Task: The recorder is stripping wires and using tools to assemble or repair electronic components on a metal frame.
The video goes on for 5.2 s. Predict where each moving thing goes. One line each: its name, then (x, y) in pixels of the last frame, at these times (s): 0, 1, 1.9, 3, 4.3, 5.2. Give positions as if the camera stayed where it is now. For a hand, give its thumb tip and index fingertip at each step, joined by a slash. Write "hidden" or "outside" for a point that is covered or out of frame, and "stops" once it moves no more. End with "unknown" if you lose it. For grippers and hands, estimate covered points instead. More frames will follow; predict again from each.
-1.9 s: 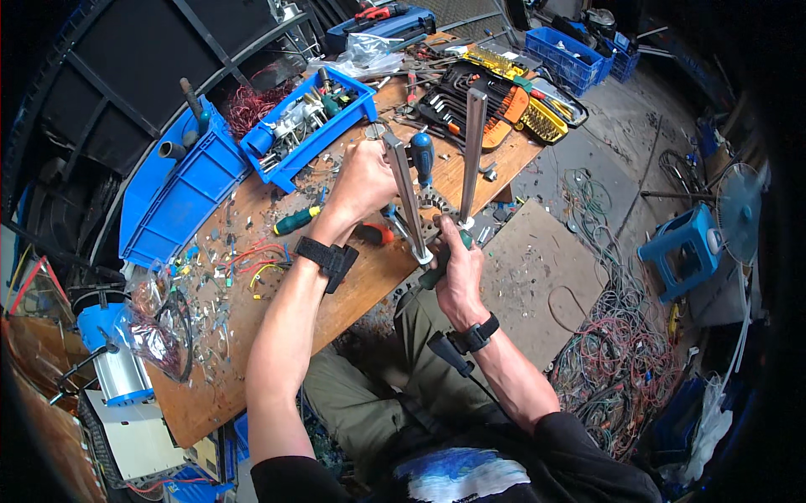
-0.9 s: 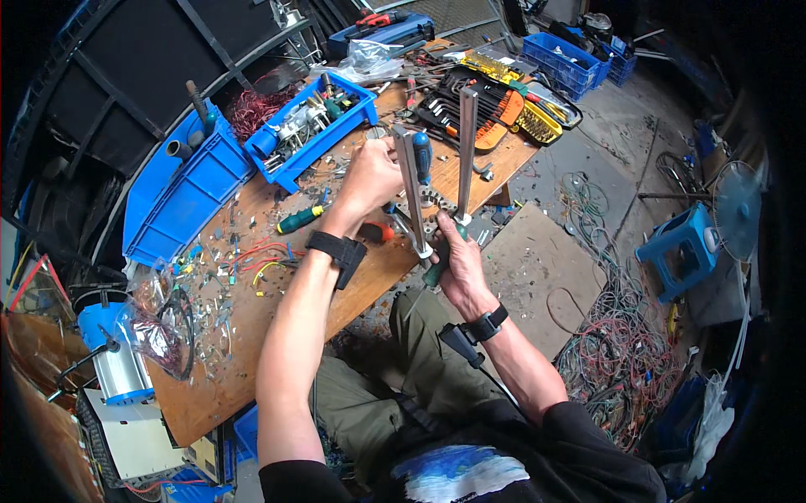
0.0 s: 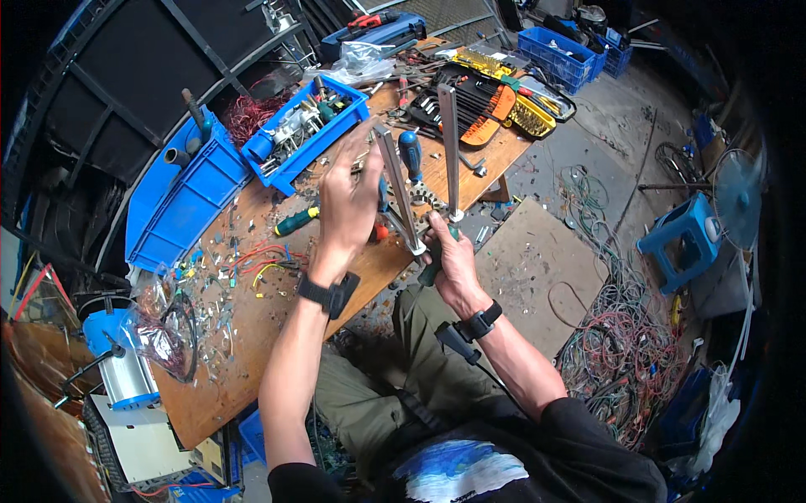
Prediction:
left hand: (388, 154)/(380, 129) (413, 176)/(406, 164) (431, 209)/(405, 167) (382, 276)/(377, 256) (429, 240)/(403, 223) (423, 237)/(391, 202)

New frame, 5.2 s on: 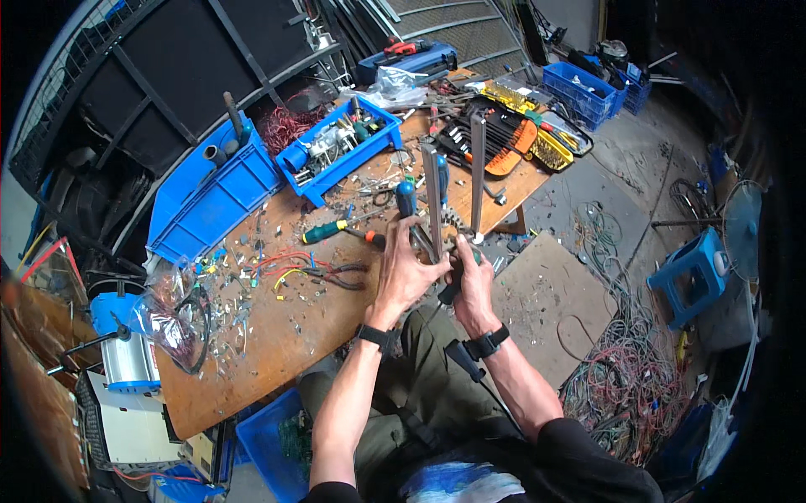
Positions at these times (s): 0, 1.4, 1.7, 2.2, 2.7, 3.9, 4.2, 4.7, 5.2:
dark green-handled screwdriver: (450, 289) (449, 282) (449, 284) (454, 288) (452, 289) (451, 290) (450, 289) (460, 296) (512, 243)
left hand: (445, 254)/(418, 219) (441, 263)/(416, 233) (447, 264)/(417, 230) (442, 264)/(417, 227) (442, 264)/(412, 216) (445, 130)/(462, 122) (445, 130)/(462, 122) (419, 182)/(407, 142) (444, 280)/(416, 246)
right hand: (461, 236)/(454, 246) (459, 231)/(454, 240) (460, 230)/(456, 240) (458, 236)/(456, 242) (450, 240)/(452, 245) (450, 238)/(449, 244) (451, 236)/(446, 243) (462, 242)/(455, 248) (530, 208)/(529, 199)

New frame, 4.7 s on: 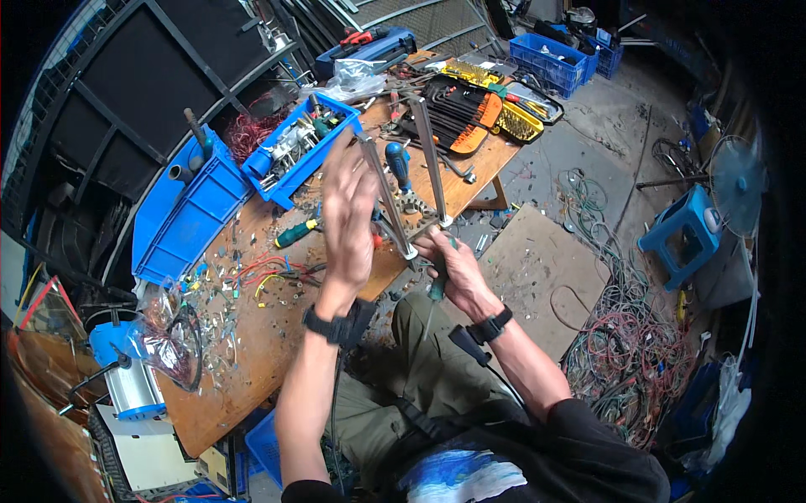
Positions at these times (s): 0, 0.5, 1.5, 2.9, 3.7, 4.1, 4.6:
dark green-handled screwdriver: (438, 284) (481, 225) (440, 190) (426, 198) stops
orange and black screwdriver: (344, 236) (344, 236) (344, 236) (344, 236) (330, 239) (534, 198) (494, 107)
left hand: (367, 175)/(355, 134) (418, 270)/(385, 239) (425, 235)/(405, 221) (334, 326)/(316, 314) (286, 338)/(277, 333) stops
right hand: (433, 228)/(427, 235) (494, 186)/(494, 177) (440, 175)/(447, 145) (367, 288)/(361, 274) (354, 248)/(339, 231) (563, 190)/(583, 147) (512, 105)/(516, 70)

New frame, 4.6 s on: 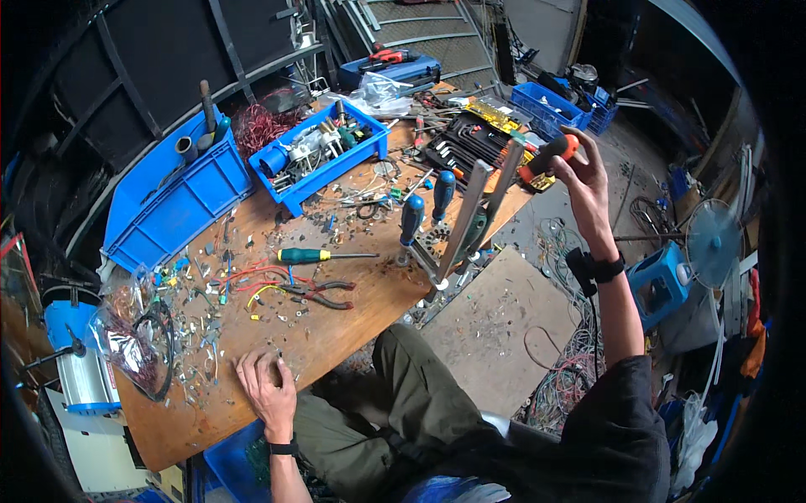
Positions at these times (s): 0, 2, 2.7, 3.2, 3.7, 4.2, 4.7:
orange and black screwdriver: (544, 160) (461, 190) stops
teal and yellow screwdriver: (306, 255) (306, 255) (303, 248) (385, 183) (406, 181) (421, 173) (454, 193)
right hand: (558, 160)/(564, 130) (572, 211)/(573, 207) (317, 251)/(313, 239) (389, 210)/(379, 152) (409, 207)/(395, 157) (421, 195)/(409, 149) (464, 164)/(443, 155)

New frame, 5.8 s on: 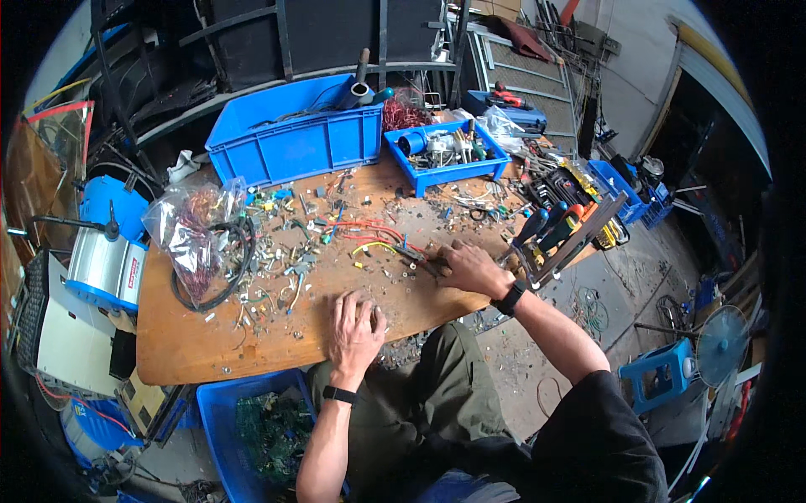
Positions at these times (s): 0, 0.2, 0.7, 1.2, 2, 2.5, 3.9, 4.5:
red and black pliers: (422, 260) (431, 257) (439, 246) (459, 251) (469, 258) stops
small metal socket: hidden hidden hidden hidden hidden hidden (563, 256) (552, 303)
left hand: (377, 310)/(370, 304) (376, 311)/(370, 305) (372, 312)/(367, 305) (372, 314)/(367, 303) (358, 311)/(352, 302) (346, 310)/(342, 300) (350, 310)/(339, 301) (380, 315)/(379, 306)
right hand: (438, 285)/(444, 253) (436, 267)/(448, 251) (449, 255)/(431, 255) (473, 278)/(481, 249) (627, 355)/(652, 341) (549, 335)/(552, 322) (557, 260)/(561, 252) (561, 299)/(558, 297)

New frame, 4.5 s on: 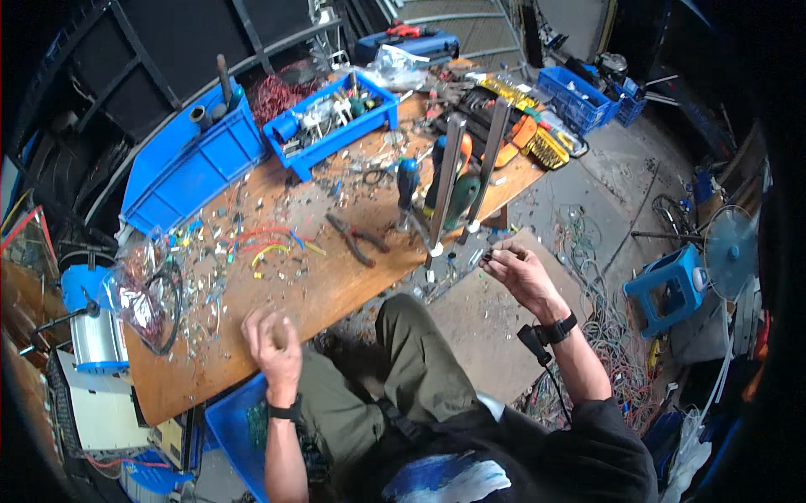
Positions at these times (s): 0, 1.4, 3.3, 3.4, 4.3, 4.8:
small metal socket: (486, 258) (412, 346) (518, 301) (521, 296) (565, 163) (561, 143)
left hand: (284, 322)/(278, 315) (403, 355)/(400, 345) (279, 337)/(276, 329) (270, 333)/(266, 324) (269, 317)/(267, 312) (269, 317)/(270, 311)
right hand: (496, 251)/(493, 248) (418, 354)/(414, 341) (520, 307)/(521, 305) (524, 298)/(525, 298) (563, 163)/(564, 163) (562, 144)/(564, 146)

